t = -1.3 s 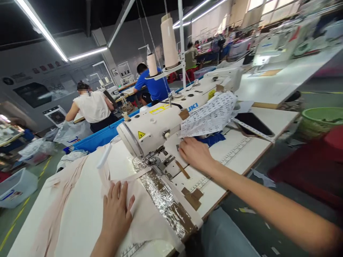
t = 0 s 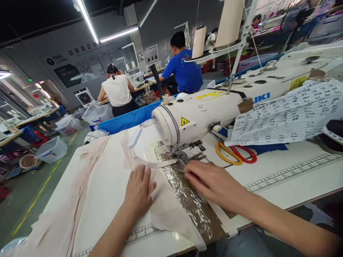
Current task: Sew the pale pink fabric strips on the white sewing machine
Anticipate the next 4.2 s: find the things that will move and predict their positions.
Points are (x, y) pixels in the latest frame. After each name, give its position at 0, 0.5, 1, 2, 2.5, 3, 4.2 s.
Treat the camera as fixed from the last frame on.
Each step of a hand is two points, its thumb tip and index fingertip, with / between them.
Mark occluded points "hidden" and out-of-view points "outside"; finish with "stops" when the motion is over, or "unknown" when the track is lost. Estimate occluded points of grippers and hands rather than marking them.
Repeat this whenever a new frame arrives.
small metal thread snips: (181, 171) (146, 162) (145, 163) (149, 163) (148, 163) hidden hidden
right hand: (188, 171)/(189, 176) (147, 163)/(146, 162) (146, 164)/(147, 162) (149, 165)/(150, 163) (150, 166)/(150, 164) (156, 166)/(156, 166) (154, 164)/(153, 162)

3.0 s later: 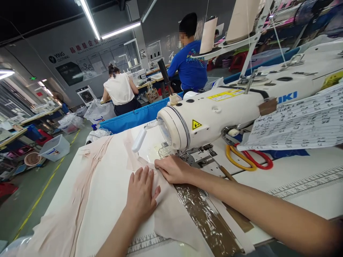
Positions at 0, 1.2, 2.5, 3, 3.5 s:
left hand: (155, 185)/(152, 172) (155, 182)/(156, 171) (160, 184)/(162, 173) stops
right hand: (160, 169)/(160, 169) (159, 167)/(157, 165) (165, 169)/(164, 169) (167, 172)/(167, 173) (167, 172)/(164, 171)

